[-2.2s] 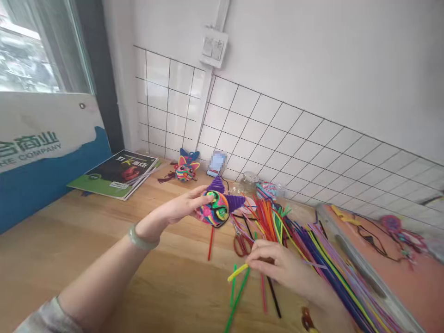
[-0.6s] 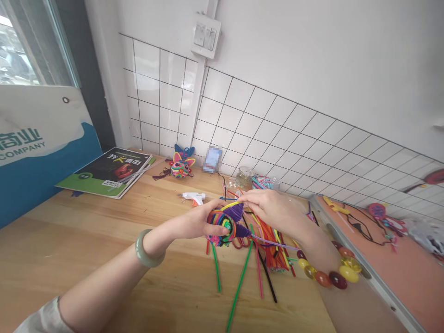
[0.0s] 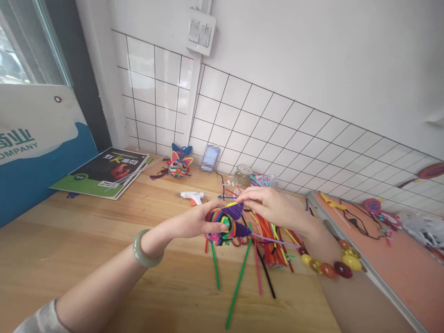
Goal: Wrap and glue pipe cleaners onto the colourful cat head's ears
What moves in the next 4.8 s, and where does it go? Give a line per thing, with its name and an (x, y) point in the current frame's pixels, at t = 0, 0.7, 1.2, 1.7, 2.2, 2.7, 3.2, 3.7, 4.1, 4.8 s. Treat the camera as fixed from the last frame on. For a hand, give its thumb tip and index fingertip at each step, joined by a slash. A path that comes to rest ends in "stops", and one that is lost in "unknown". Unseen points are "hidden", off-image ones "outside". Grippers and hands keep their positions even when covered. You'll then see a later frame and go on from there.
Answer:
colourful cat head with purple ears: (226, 225) (226, 227) (226, 227) (224, 229) (224, 229) (224, 229) (226, 229) (227, 229) (230, 230) (232, 231)
yellow pipe cleaner: (232, 204) (230, 208) (231, 207) (236, 208) (236, 209) (237, 207) (243, 205) (246, 203) (249, 222) (247, 222)
left hand: (228, 229)/(234, 210) (228, 231)/(231, 215) (230, 230)/(232, 215) (228, 231)/(230, 218) (228, 232)/(230, 219) (228, 230)/(231, 221) (227, 228)/(231, 218) (230, 229)/(233, 218) (232, 230)/(235, 220) (234, 229)/(237, 220)
right hand: (247, 201)/(235, 206) (240, 207)/(235, 212) (242, 206)/(234, 210) (243, 204)/(237, 207) (244, 211)/(237, 209) (245, 206)/(239, 206) (250, 204)/(245, 200) (253, 208)/(248, 210) (249, 208)/(244, 211) (249, 211)/(246, 211)

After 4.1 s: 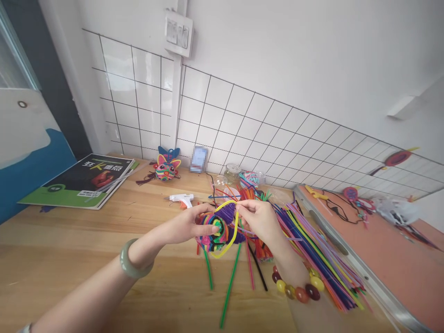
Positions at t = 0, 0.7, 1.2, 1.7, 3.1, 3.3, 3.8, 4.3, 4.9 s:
colourful cat head with purple ears: (218, 229) (220, 231) (223, 230) (222, 229) (203, 196) (205, 196) (216, 204) (213, 212) (215, 212)
yellow pipe cleaner: (237, 220) (235, 220) (236, 220) (235, 219) (212, 267) stops
left hand: (219, 230)/(223, 219) (221, 228)/(225, 219) (220, 222)/(222, 218) (220, 221)/(220, 218) (197, 191)/(201, 189) (200, 194)/(204, 188) (210, 203)/(216, 193) (204, 194)/(214, 194) (209, 202)/(211, 201)
right hand: (236, 206)/(232, 210) (237, 209)/(235, 209) (236, 206)/(232, 206) (235, 204)/(231, 204) (211, 244)/(207, 239) (217, 224)/(221, 209) (225, 213)/(229, 196) (222, 221)/(222, 203) (210, 226)/(227, 204)

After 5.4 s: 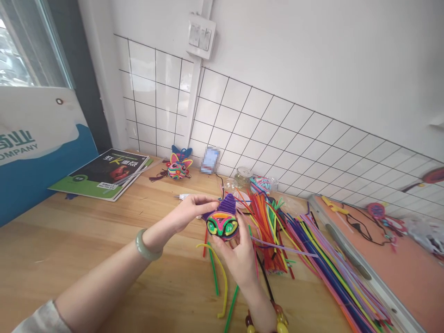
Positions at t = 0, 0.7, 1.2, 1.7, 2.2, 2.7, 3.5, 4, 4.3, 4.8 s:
colourful cat head with purple ears: (223, 221) (233, 230) (228, 233) (228, 229) (212, 240) (216, 240) (217, 240) (218, 241) (217, 242) (215, 243)
dark cord with maroon tassel: hidden (192, 204) (205, 231) (208, 224) (209, 209) (207, 215) (212, 223) stops
left hand: (219, 206)/(222, 205) (195, 178)/(196, 183) (212, 202)/(207, 207) (214, 221)/(212, 225) (213, 203)/(209, 214) (205, 213)/(209, 210) (209, 228)/(210, 235) (210, 218)/(211, 222) (212, 223)/(214, 225) (215, 223)/(214, 227)
right hand: (218, 236)/(236, 212) (231, 247)/(247, 234) (229, 250)/(242, 224) (230, 242)/(236, 222) (214, 256)/(220, 230) (216, 254)/(225, 231) (216, 258)/(229, 232) (218, 258)/(230, 232) (219, 259)/(229, 231) (220, 262)/(226, 233)

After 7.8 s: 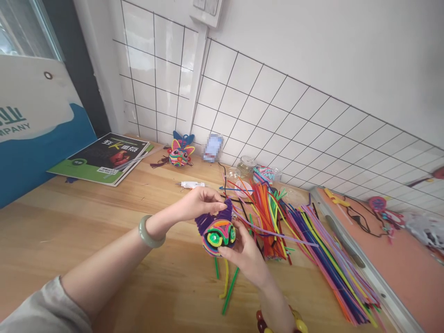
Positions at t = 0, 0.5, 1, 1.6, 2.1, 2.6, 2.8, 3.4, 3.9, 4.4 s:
colourful cat head with purple ears: (218, 233) (219, 235) (235, 225) (234, 219) (229, 219) (229, 220) (226, 221) (232, 211) (215, 192) (213, 192)
dark cord with maroon tassel: (221, 208) (218, 214) (225, 206) (164, 195) (176, 199) stops
lilac pipe cleaner: (282, 237) (282, 237) (282, 237) (282, 237) (282, 237) (282, 237) (282, 237) (282, 237) (282, 237) (293, 246)
left hand: (228, 209)/(225, 213) (226, 215)/(222, 216) (233, 218)/(230, 219) (208, 191)/(205, 192) (228, 202)/(228, 204) (226, 200)/(229, 203) (226, 200)/(226, 205) (232, 212)/(237, 201) (219, 189)/(221, 186) (219, 190)/(220, 186)
right hand: (221, 247)/(226, 220) (223, 248)/(225, 223) (229, 236)/(243, 218) (234, 231)/(243, 215) (225, 231)/(239, 213) (225, 231)/(238, 213) (221, 231)/(235, 214) (229, 222)/(233, 209) (251, 223)/(249, 216) (258, 225)/(252, 225)

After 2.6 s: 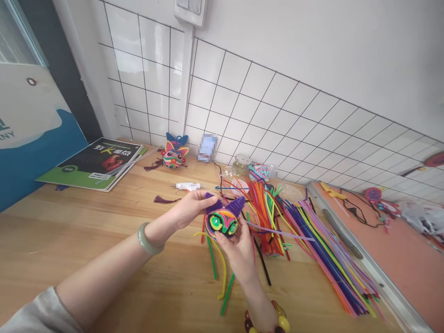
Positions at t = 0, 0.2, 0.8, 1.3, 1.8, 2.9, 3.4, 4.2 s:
colourful cat head with purple ears: (223, 219) (221, 221) (227, 211) (208, 192) (207, 192) (210, 199) (215, 225) hidden
red pipe cleaner: hidden hidden hidden hidden hidden (263, 203) (245, 209) (239, 223)
lilac pipe cleaner: (279, 232) (279, 232) (279, 232) (279, 232) (290, 241) (279, 233) (289, 263) (289, 263)
left hand: (219, 199)/(223, 202) (220, 199)/(220, 205) (225, 211)/(231, 200) (212, 189)/(214, 186) (212, 189)/(214, 185) (215, 197)/(217, 190) (223, 226)/(229, 216) unknown
right hand: (219, 230)/(233, 212) (216, 232)/(231, 213) (223, 221)/(228, 208) (248, 221)/(245, 214) (255, 223)/(249, 223) (271, 211)/(267, 210) (266, 218)/(257, 217) (255, 220)/(255, 228)

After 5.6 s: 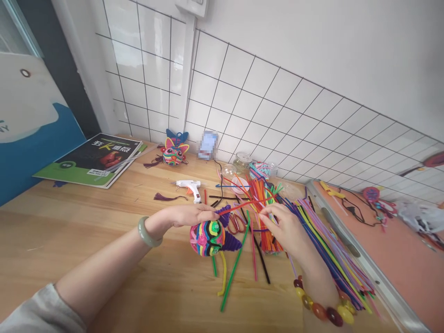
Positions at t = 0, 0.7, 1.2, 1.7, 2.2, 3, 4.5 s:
colourful cat head with purple ears: (211, 235) (210, 243) (212, 244) (216, 239) (225, 227) stops
red pipe cleaner: (237, 207) (228, 216) (228, 215) (228, 212) (235, 205) (235, 205) (239, 202)
left hand: (220, 219)/(221, 227) (222, 224)/(225, 232) (223, 230)/(224, 236) (217, 236)/(235, 226) (223, 228)/(236, 205) (224, 227)/(230, 213) (221, 220)/(229, 208)
right hand: (262, 216)/(260, 219) (235, 217)/(227, 215) (236, 213)/(238, 228) (233, 212)/(232, 219) (247, 205)/(239, 208) (247, 203)/(240, 205) (252, 201)/(250, 205)

